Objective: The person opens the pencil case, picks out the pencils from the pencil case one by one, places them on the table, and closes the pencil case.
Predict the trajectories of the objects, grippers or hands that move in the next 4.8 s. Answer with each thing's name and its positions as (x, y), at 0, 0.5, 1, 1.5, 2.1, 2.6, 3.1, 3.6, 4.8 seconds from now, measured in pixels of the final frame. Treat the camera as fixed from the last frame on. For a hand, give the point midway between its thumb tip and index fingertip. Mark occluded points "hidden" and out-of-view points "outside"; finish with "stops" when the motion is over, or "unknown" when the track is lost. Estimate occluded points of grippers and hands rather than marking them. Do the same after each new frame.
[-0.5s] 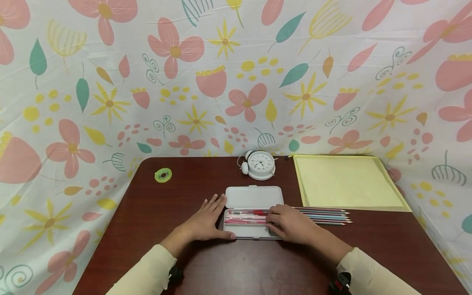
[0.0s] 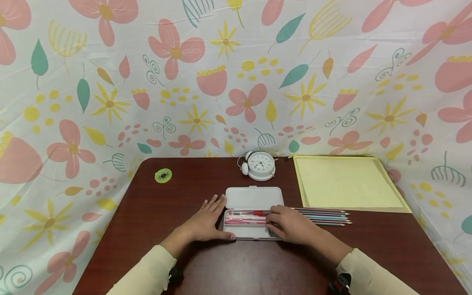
right hand: (273, 227) (271, 224) (272, 221) (274, 220) (273, 226) (273, 228) (274, 223) (279, 194) unknown

